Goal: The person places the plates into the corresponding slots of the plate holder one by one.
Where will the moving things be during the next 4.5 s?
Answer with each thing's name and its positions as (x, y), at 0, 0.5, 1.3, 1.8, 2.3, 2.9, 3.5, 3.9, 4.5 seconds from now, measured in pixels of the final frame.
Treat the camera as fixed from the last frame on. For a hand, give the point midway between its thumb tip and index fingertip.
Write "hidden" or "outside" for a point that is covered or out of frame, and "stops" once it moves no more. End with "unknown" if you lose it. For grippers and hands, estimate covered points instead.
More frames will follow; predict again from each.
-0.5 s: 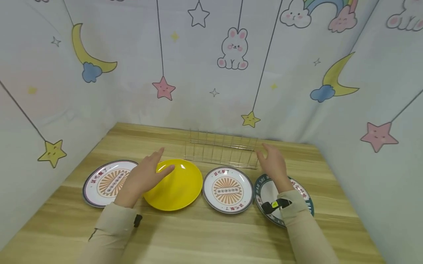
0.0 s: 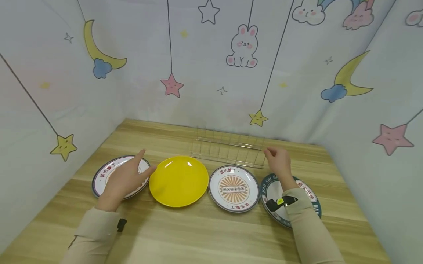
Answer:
white plate with orange sunburst: (120, 177) (120, 177) (123, 178) (123, 177) (123, 177) (121, 167) (130, 142) (144, 133) (167, 128)
left hand: (148, 158) (125, 164) (103, 176) (102, 177) (101, 176) (98, 162) (109, 144) (126, 136) (152, 130)

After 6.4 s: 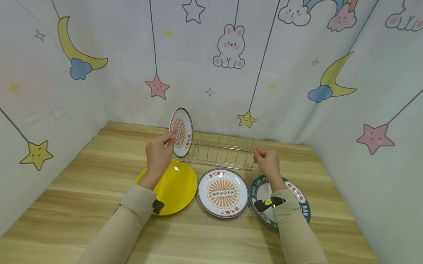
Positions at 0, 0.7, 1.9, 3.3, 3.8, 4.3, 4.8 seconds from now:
left hand: (173, 134) (180, 136) (169, 143) (138, 165) (138, 171) (141, 177) (144, 183)

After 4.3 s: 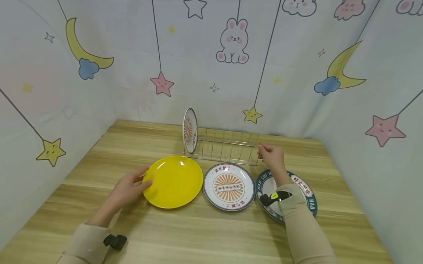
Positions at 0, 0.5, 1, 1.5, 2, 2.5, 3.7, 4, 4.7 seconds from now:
yellow plate: (172, 182) (173, 182) (172, 182) (172, 182) (170, 182) (166, 181) (160, 164) (163, 156) (172, 144)
left hand: (148, 173) (151, 179) (153, 179) (150, 179) (148, 178) (142, 173) (131, 153) (133, 144) (142, 128)

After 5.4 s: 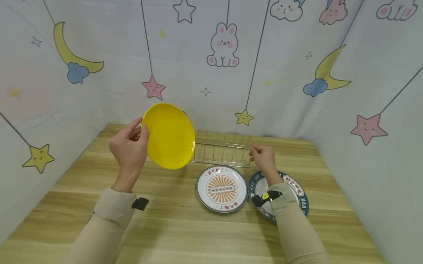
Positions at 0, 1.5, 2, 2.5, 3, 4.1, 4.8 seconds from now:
yellow plate: (169, 136) (177, 127) (184, 130) (188, 132) stops
left hand: (141, 121) (159, 118) (169, 124) (176, 129) (179, 130) (180, 141) (181, 149)

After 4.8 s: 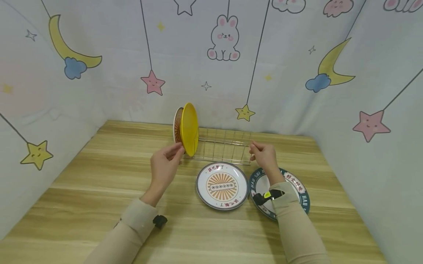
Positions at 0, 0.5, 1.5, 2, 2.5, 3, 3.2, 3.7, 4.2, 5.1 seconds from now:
white plate with orange sunburst: (222, 186) (222, 186) (222, 186) (222, 186) (222, 185) (223, 187) (220, 187) (217, 187) (212, 188) (201, 178)
left hand: (181, 146) (186, 157) (194, 173) (197, 176) (200, 178) (201, 180) (199, 180) (196, 176) (193, 173) (183, 158)

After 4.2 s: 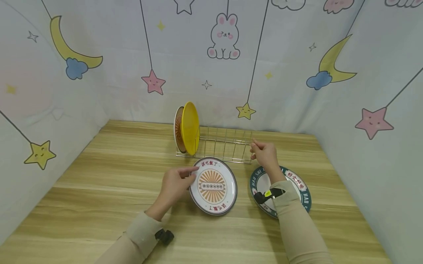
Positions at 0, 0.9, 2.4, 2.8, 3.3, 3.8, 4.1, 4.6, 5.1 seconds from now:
white plate with orange sunburst: (213, 186) (201, 176) (186, 138) (185, 134) (188, 133) (193, 131) (196, 131) (199, 133) (199, 134)
left hand: (194, 171) (184, 157) (163, 124) (165, 120) (170, 120) (179, 122) (183, 125) (188, 130) (188, 132)

